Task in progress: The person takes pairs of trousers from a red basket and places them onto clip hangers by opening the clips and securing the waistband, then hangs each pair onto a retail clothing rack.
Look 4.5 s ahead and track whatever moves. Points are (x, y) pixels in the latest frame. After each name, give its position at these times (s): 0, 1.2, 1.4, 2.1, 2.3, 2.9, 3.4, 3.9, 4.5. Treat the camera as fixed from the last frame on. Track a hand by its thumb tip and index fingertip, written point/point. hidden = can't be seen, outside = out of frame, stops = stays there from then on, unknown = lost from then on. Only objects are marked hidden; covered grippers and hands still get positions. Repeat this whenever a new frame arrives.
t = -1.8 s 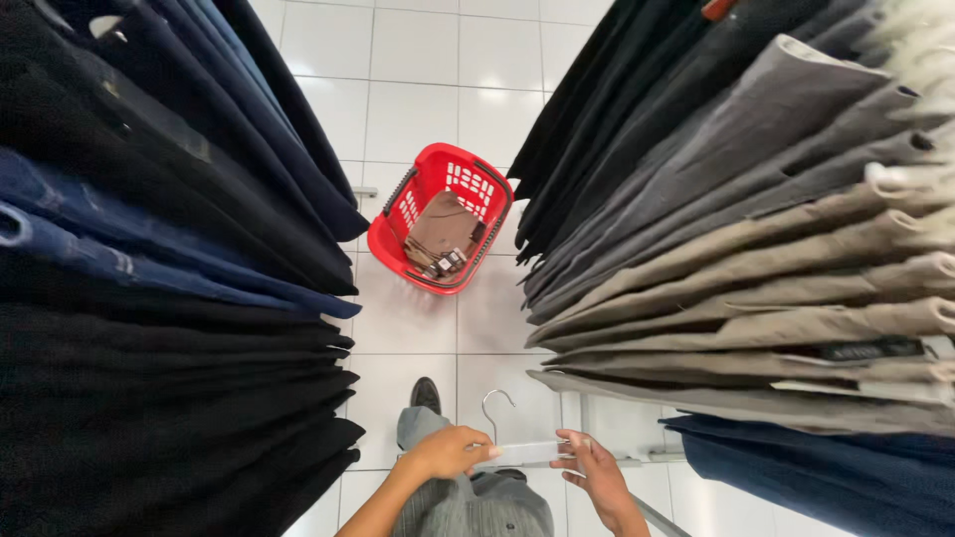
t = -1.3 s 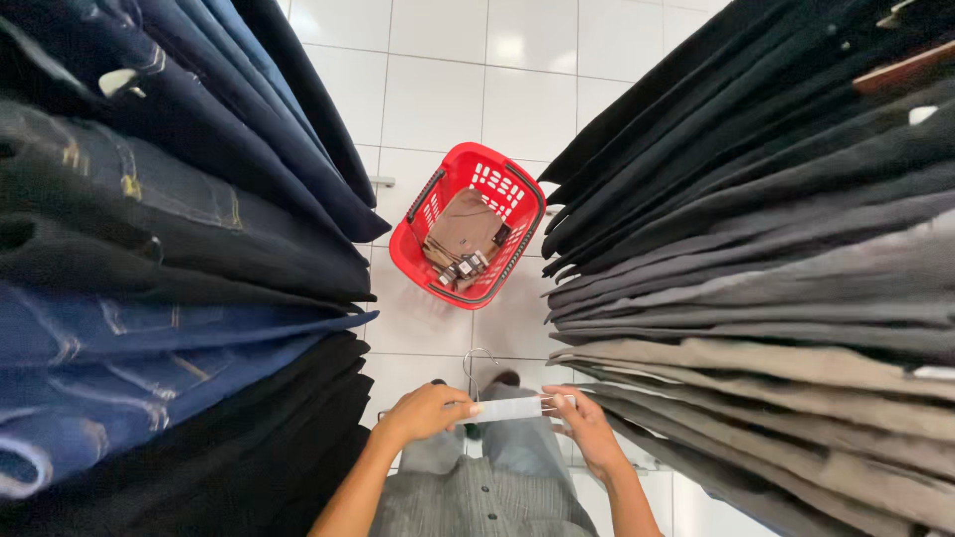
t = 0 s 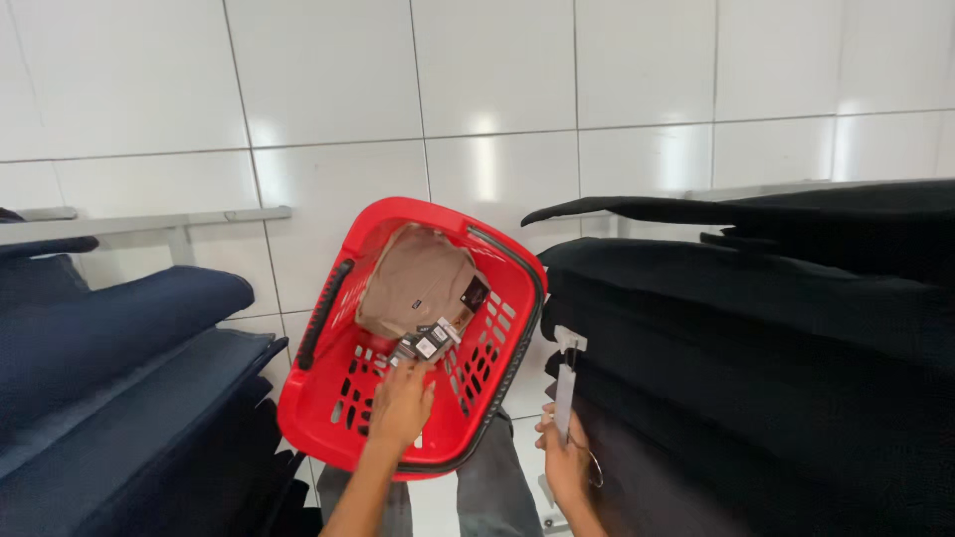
white clip hanger: (563, 418) (472, 366) (436, 353) (436, 353) (438, 363) (414, 368) (493, 342) (566, 226) (545, 188)
khaki trousers: (419, 286) (417, 290) (411, 294) (394, 313) (401, 321) (386, 314) (394, 313) (402, 315) (412, 269)
left hand: (431, 387)/(432, 369) (414, 335)/(410, 317) (394, 333)/(381, 300) (362, 378)/(372, 333) (390, 412)/(373, 353) (387, 402)/(396, 366) (336, 349)/(329, 336) (273, 300)/(258, 274) (308, 250)/(273, 266)
right hand: (550, 420)/(542, 413) (455, 360)/(457, 364) (398, 364)/(430, 335) (393, 372)/(405, 366) (388, 385)/(400, 369) (380, 393)/(388, 357) (463, 337)/(469, 329) (538, 227)/(553, 225) (529, 187)/(535, 196)

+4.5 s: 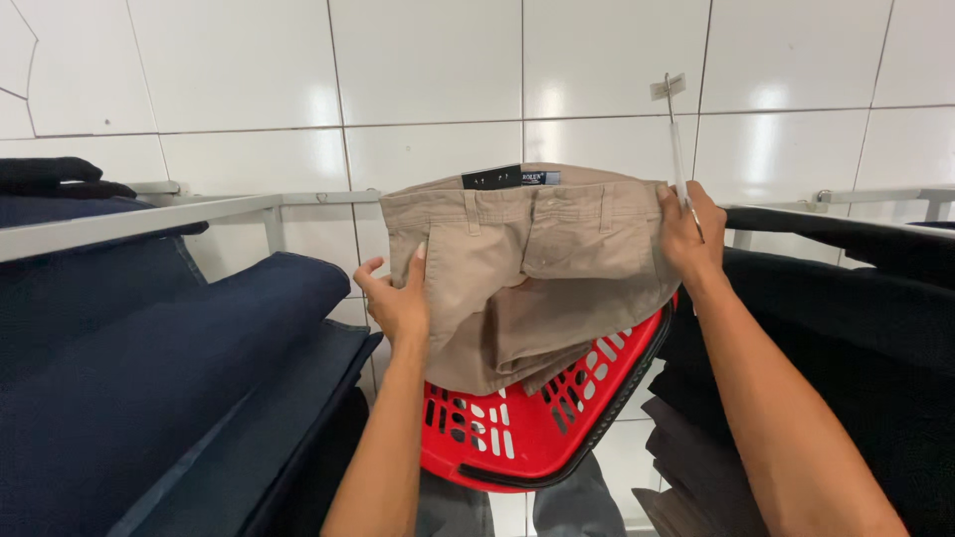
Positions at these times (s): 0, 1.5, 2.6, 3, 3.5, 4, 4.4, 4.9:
white clip hanger: (685, 191) (595, 215) (523, 198) (536, 203) (522, 204) (517, 211) (518, 213) (512, 204)
khaki trousers: (525, 276) (517, 286) (513, 286) (519, 287) (504, 295) (499, 304) (501, 300) (508, 291)
left hand: (421, 251)/(381, 265) (420, 226)/(407, 204) (437, 245)/(416, 216) (428, 257)/(412, 221) (405, 255)/(408, 252) (405, 257)/(403, 246) (401, 255)/(400, 244) (427, 267)/(401, 213)
right hand: (667, 189)/(668, 199) (591, 244)/(599, 217) (478, 236)/(482, 200) (427, 248)/(410, 215) (431, 246)/(421, 221) (427, 257)/(418, 235) (423, 257)/(414, 235) (412, 249)/(393, 215)

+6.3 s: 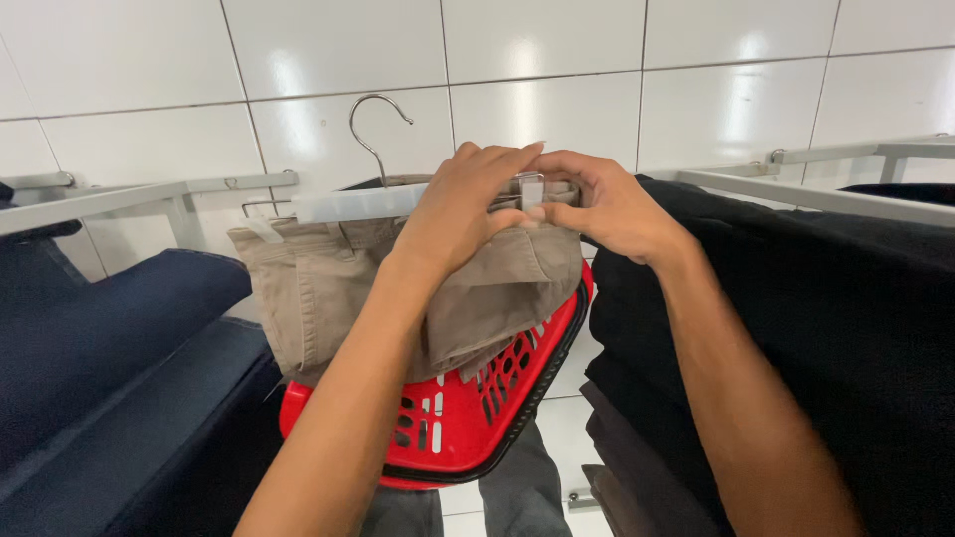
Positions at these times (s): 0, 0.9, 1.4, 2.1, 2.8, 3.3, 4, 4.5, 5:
white clip hanger: (388, 200) (392, 208) (394, 199) (393, 196) (402, 202) (399, 281) outside outside outside
khaki trousers: (418, 283) (436, 292) (438, 291) (436, 287) (429, 298) (398, 354) outside outside outside
left hand: (523, 222)/(540, 152) (555, 220)/(543, 194) (547, 176)/(540, 157) (551, 187)/(550, 172) (487, 208)/(482, 147) (304, 280)/(320, 257) outside outside outside
right hand: (519, 212)/(513, 169) (551, 201)/(542, 201) (549, 213)/(539, 209) (554, 203)/(546, 203) (557, 206)/(554, 173) (538, 344)/(555, 303) outside outside outside

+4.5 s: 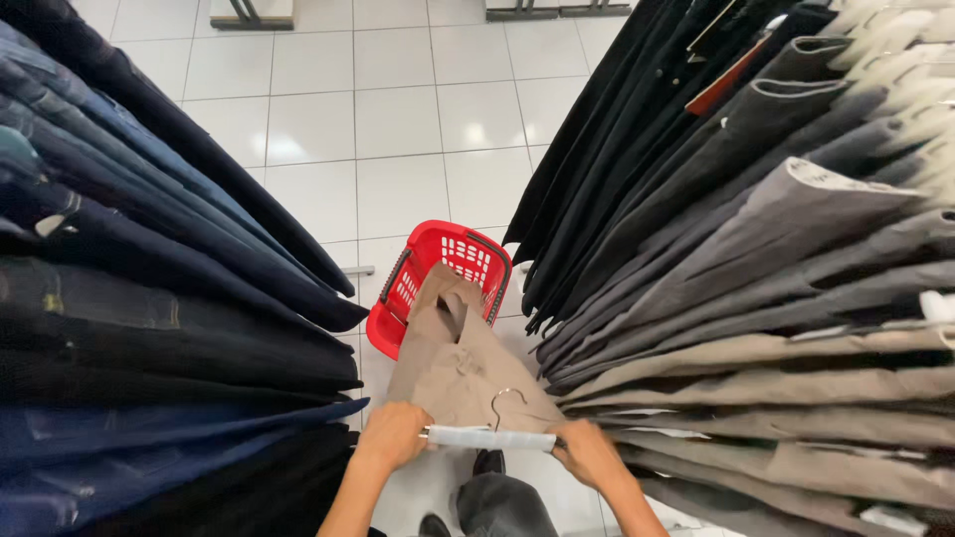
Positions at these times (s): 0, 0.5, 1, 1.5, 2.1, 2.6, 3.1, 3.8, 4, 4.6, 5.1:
white clip hanger: (491, 439) outside (497, 517) (501, 509) (506, 502) (513, 486) (575, 487) outside outside outside outside
khaki trousers: (467, 373) (463, 488) outside outside (521, 506) (503, 492) (562, 497) outside outside outside outside
left hand: (431, 445)/(423, 438) outside (396, 516)/(411, 512) (417, 520)/(409, 510) (409, 496)/(406, 492) (423, 473)/(430, 449) (530, 479)/(535, 451) outside/(628, 515) outside outside outside
right hand: (552, 449)/(549, 448) outside (592, 503)/(569, 485) (596, 495)/(570, 474) (597, 511)/(602, 507) (601, 510)/(590, 499) (640, 535)/(627, 511) outside outside outside outside

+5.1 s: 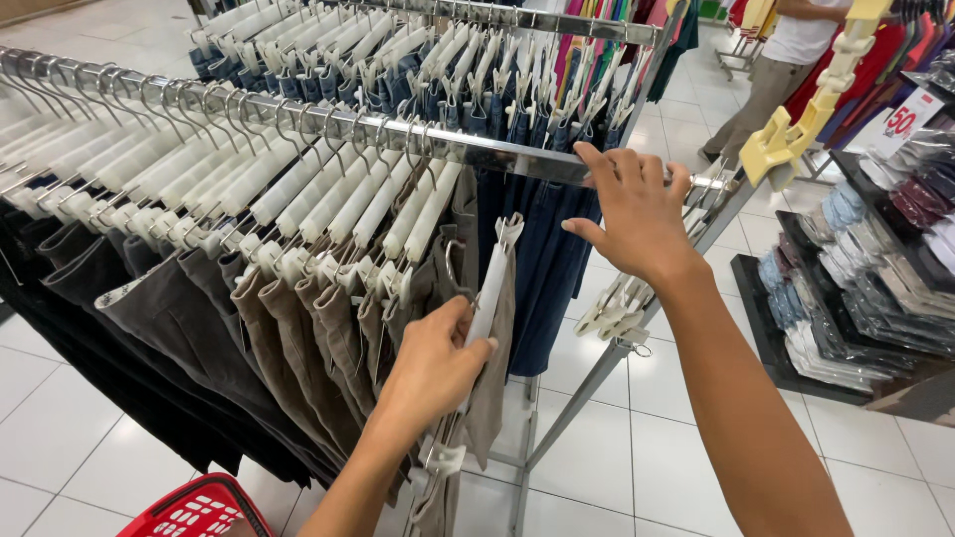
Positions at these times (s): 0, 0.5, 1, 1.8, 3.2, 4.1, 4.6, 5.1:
white clip hanger: (483, 316) (489, 237) (477, 225) (494, 228) (494, 228) hidden hidden hidden
khaki trousers: (480, 380) (479, 338) (466, 330) (475, 318) (475, 350) (470, 308) (452, 357) (459, 379)
left hand: (477, 345)/(473, 347) (495, 227)/(492, 231) (480, 241)/(472, 216) (425, 424)/(398, 400) (451, 483)/(457, 518) (446, 475)/(450, 498) (437, 472)/(438, 482) (443, 479)/(446, 488)
right hand: (573, 220)/(581, 150) (566, 230)/(575, 149) (573, 227)/(575, 152) (491, 493)/(507, 502) (484, 418)/(484, 414) (466, 455)/(475, 470) (454, 442)/(470, 452) (452, 445)/(460, 453)

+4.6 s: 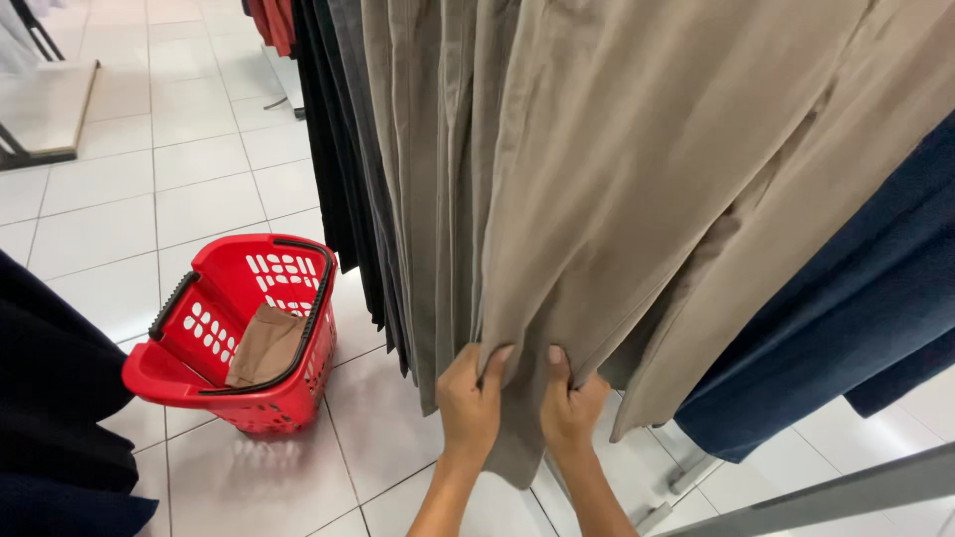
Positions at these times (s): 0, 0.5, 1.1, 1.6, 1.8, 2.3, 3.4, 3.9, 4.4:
khaki trousers: (657, 186) (637, 251) (619, 294) (604, 315) (584, 319) (581, 327) (578, 338) (587, 304) (608, 220)
left hand: (504, 350)/(496, 373) (505, 378)/(500, 400) (498, 442)/(490, 464) (494, 468)/(497, 484) (474, 460)/(455, 493) (470, 482)/(460, 507) (479, 527)/(472, 531) (457, 534)/(449, 532) (644, 380)/(634, 360)
right hand: (557, 350)/(570, 388) (552, 357)/(554, 383) (516, 430)/(526, 456) (515, 461)/(511, 469) (534, 453)/(554, 486) (525, 476)/(524, 483) (526, 518)/(551, 532) (573, 498)/(547, 477) (701, 345)/(701, 327)

